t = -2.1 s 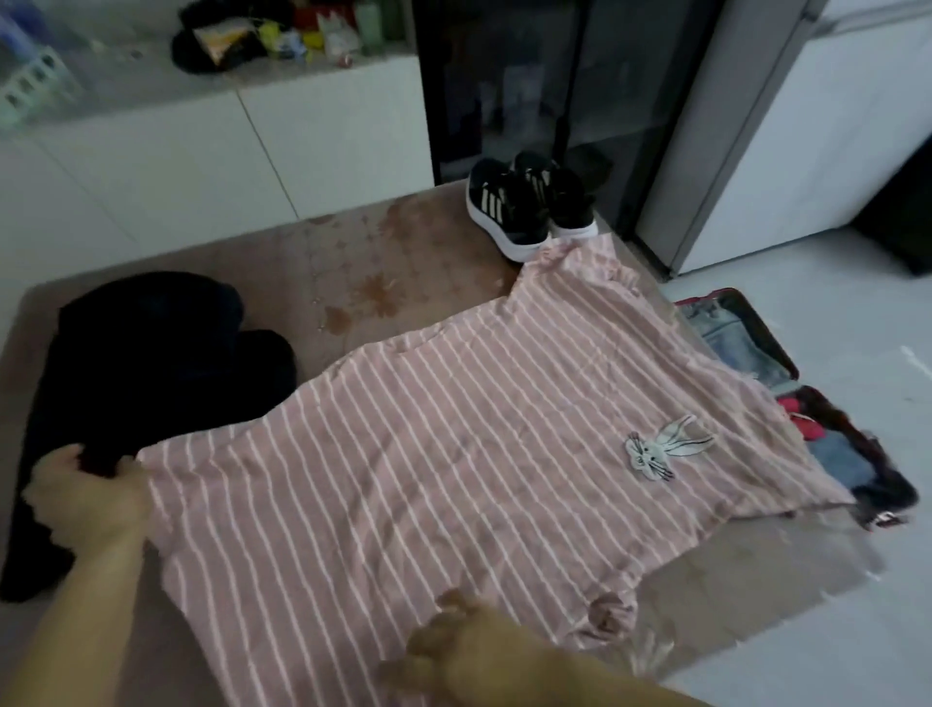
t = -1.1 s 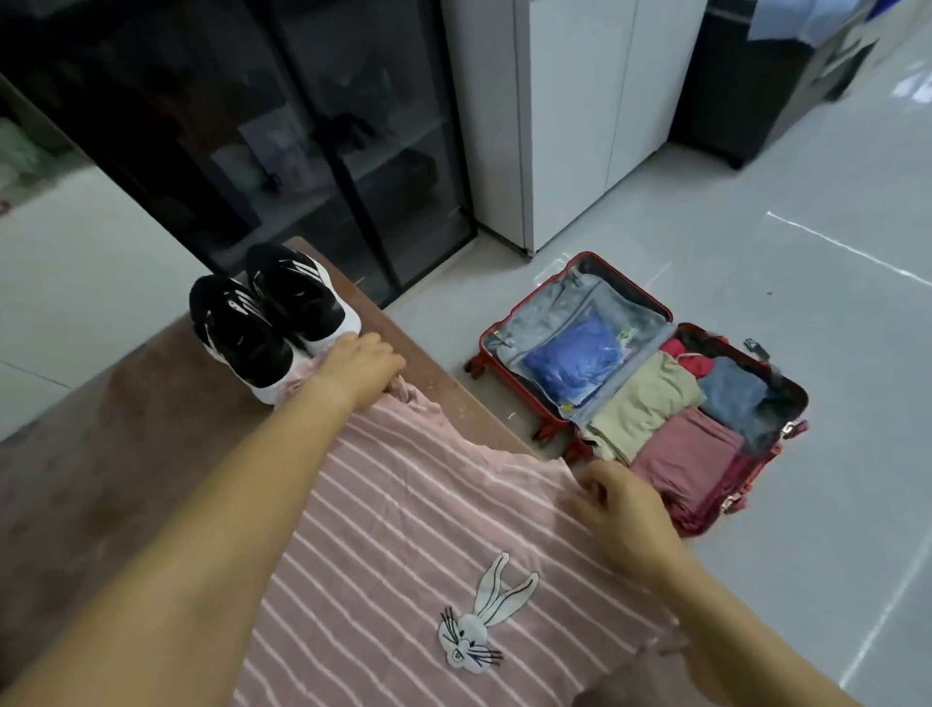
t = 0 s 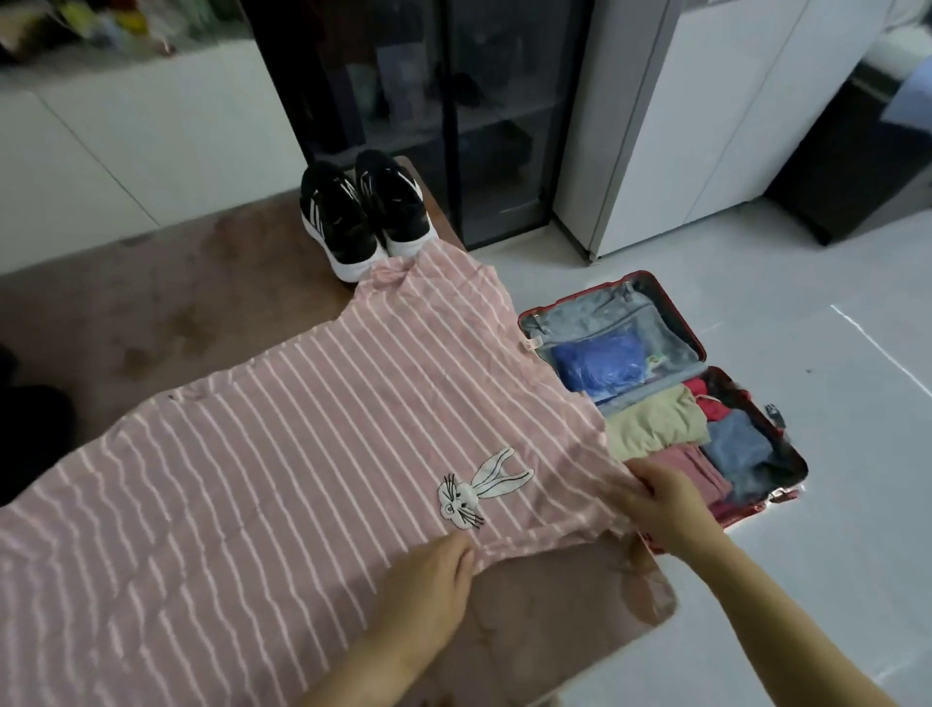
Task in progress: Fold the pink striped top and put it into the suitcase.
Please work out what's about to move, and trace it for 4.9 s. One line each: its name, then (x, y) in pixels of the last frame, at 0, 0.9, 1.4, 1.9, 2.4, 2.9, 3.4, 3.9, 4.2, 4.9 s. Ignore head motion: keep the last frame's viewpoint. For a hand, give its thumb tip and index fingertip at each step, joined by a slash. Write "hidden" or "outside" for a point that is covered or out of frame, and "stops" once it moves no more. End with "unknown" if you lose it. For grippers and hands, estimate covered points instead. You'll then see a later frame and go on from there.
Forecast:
pink striped top: (277, 503) hidden hidden hidden (307, 481) (307, 481) (331, 469) (308, 479) (273, 500) (264, 510)

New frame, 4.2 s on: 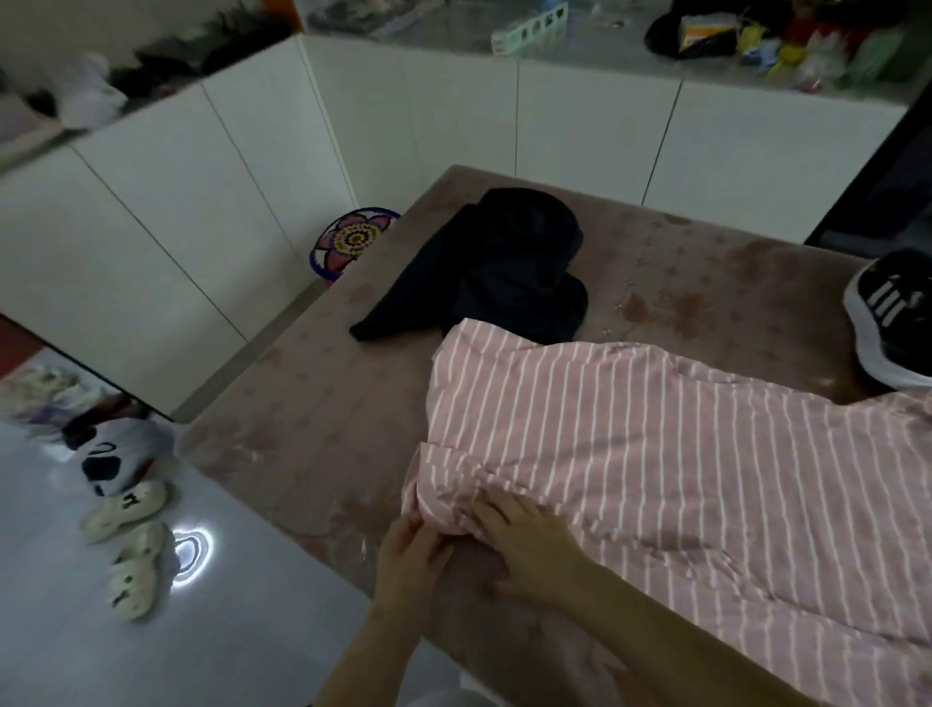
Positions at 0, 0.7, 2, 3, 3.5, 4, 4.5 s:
pink striped top: (706, 503) (690, 501) (693, 464) (763, 505) (712, 493) (702, 503) (675, 480)
left hand: (450, 523)/(444, 524) (410, 496)/(388, 471) (856, 483)/(824, 450) (914, 490)/(897, 491) (845, 431)/(840, 408) (509, 345)/(511, 330) (462, 321)/(463, 319)
right hand: (489, 595)/(475, 519) (518, 516)/(526, 494) outside outside outside (761, 414)/(757, 391) (747, 378)/(752, 385)

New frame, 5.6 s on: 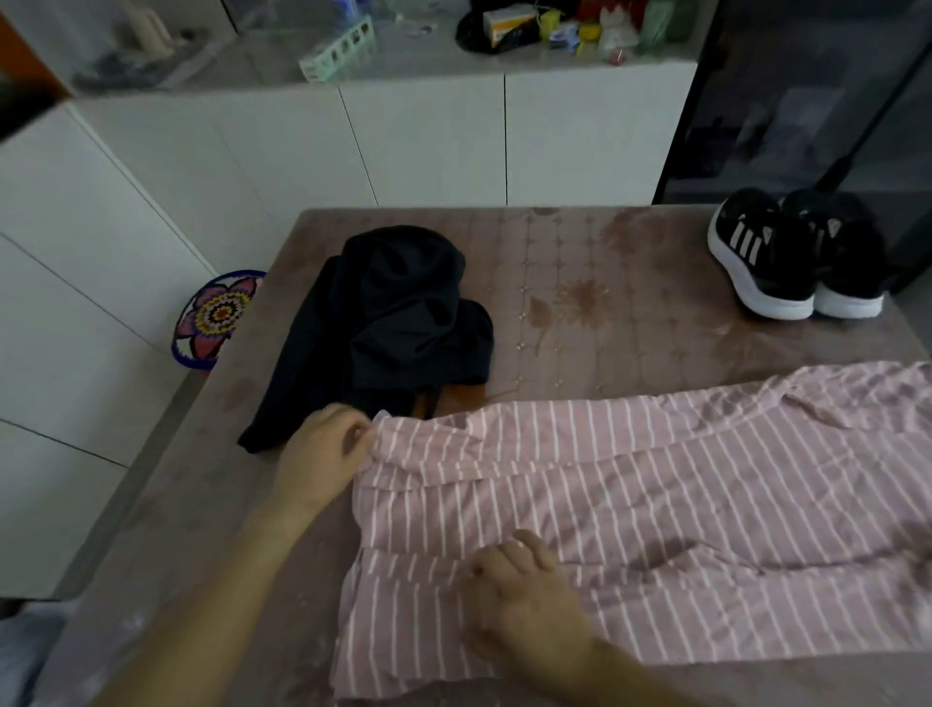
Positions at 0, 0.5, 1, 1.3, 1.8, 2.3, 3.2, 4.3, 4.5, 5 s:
pink striped top: (655, 525) (635, 525) (664, 523) (744, 518) (745, 514) (741, 517) (746, 525) (796, 524) (795, 521) (812, 523)
left hand: (365, 431)/(361, 433) (403, 428)/(378, 456) (402, 448)/(395, 437) (532, 402)/(512, 409) (583, 414)/(571, 409) (590, 440)/(616, 414) (483, 470)/(552, 447) (680, 427)/(665, 403) (672, 459)/(657, 428) (644, 492)/(692, 443)
right hand: (471, 640)/(473, 597) (386, 662)/(404, 657) (430, 651)/(436, 617) (597, 617)/(609, 634) (654, 590)/(688, 644) (617, 601)/(638, 590) (551, 631)/(581, 595) (804, 662)/(780, 668) (760, 639)/(771, 654) (694, 637)/(735, 586)

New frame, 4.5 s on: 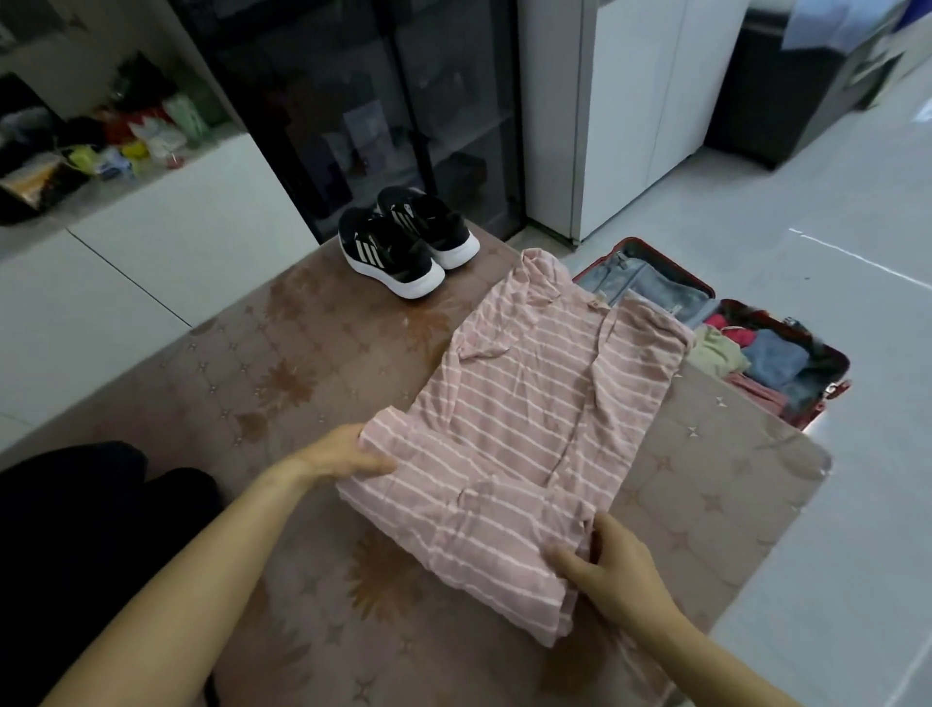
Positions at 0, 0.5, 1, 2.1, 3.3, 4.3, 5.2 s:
pink striped top: (524, 430) (530, 421) (527, 419) (542, 423) (540, 463) (560, 478) (885, 352)
left hand: (412, 470)/(400, 447) (413, 515)/(423, 440) (392, 512)/(416, 482) (438, 512)/(475, 427) (453, 376)/(429, 351) (478, 461)/(454, 419) (825, 330)/(780, 303)
right hand: (546, 546)/(564, 544) (494, 608)/(495, 536) (553, 595)/(513, 536) (558, 589)/(547, 488) (634, 427)/(640, 392) (632, 456)/(637, 414) outside/(929, 303)

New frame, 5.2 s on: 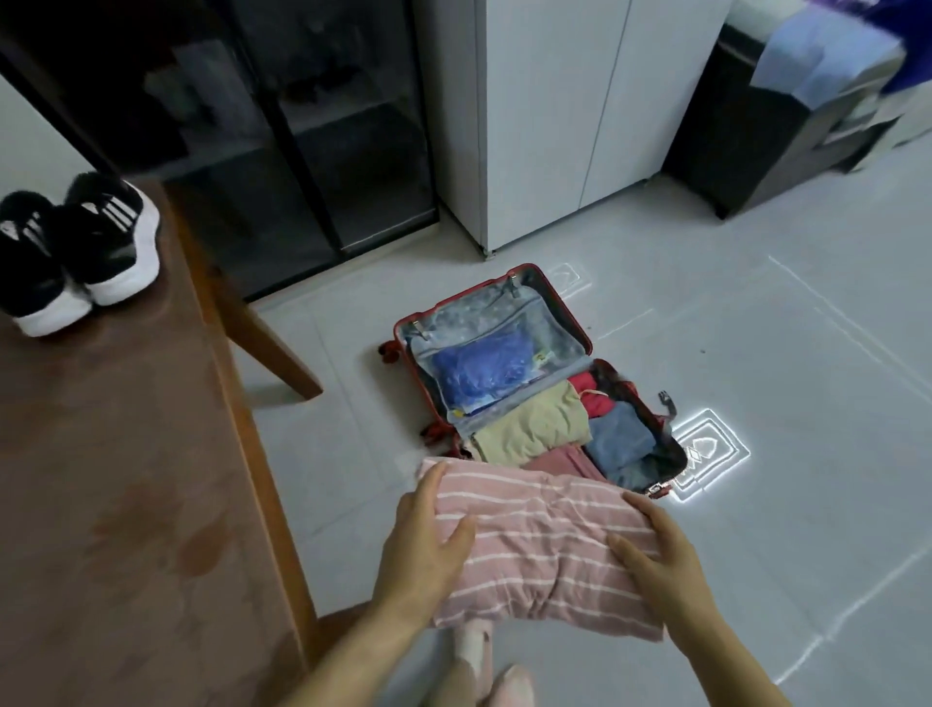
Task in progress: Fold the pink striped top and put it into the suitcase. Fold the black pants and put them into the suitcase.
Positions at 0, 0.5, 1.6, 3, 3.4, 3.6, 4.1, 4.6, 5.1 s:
pink striped top: (542, 547) (589, 450) (574, 409) (583, 351) hidden hidden hidden hidden hidden
left hand: (468, 509)/(443, 456) (546, 442)/(515, 421) (570, 419)/(565, 402) (510, 357)/(502, 370) (126, 357)/(107, 346) outside outside outside outside
right hand: (605, 542)/(612, 500) (629, 434)/(632, 392) (596, 388)/(589, 370) (517, 368)/(514, 345) (294, 324)/(248, 295) (3, 410)/outside outside outside outside

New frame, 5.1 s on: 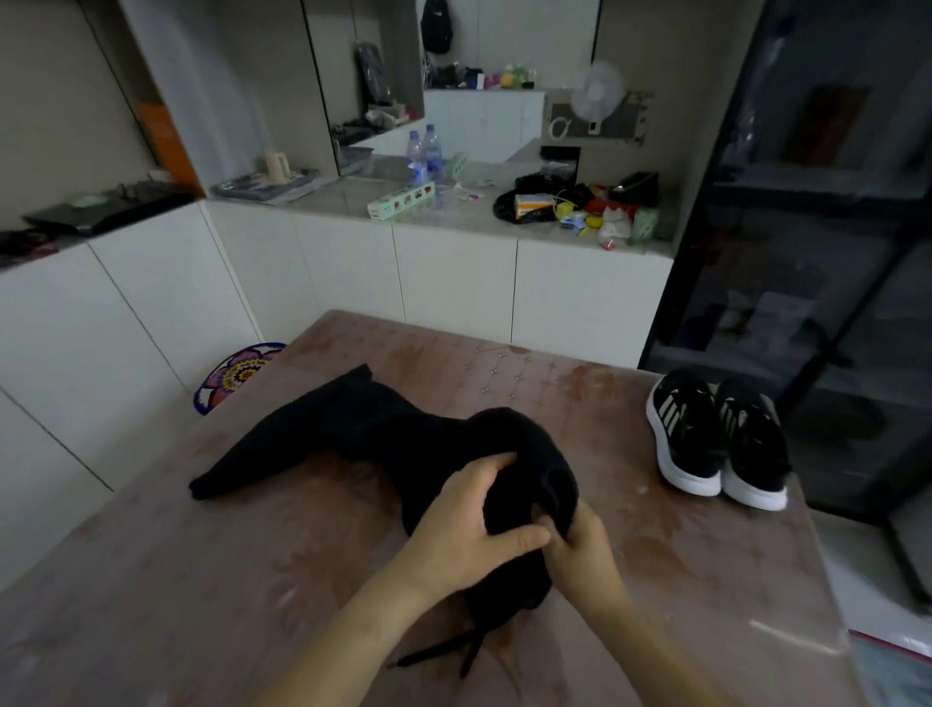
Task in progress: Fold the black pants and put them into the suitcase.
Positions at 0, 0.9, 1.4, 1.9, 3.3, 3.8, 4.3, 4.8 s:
black pants: (437, 459) outside (545, 636) (493, 621) (497, 565) (499, 558) (515, 557) (548, 479)
left hand: (549, 527)/(518, 442) outside/(787, 695) (619, 455)/(597, 433) (426, 461)/(474, 450) (351, 477)/(358, 463) (347, 463)/(345, 423) (367, 440)/(362, 406) (369, 313)/(374, 288)
right hand: (535, 508)/(521, 495) outside outside/(704, 674) (693, 507)/(669, 476) (811, 518)/(845, 506) (796, 559)/(809, 521) (834, 571)/(821, 461) outside

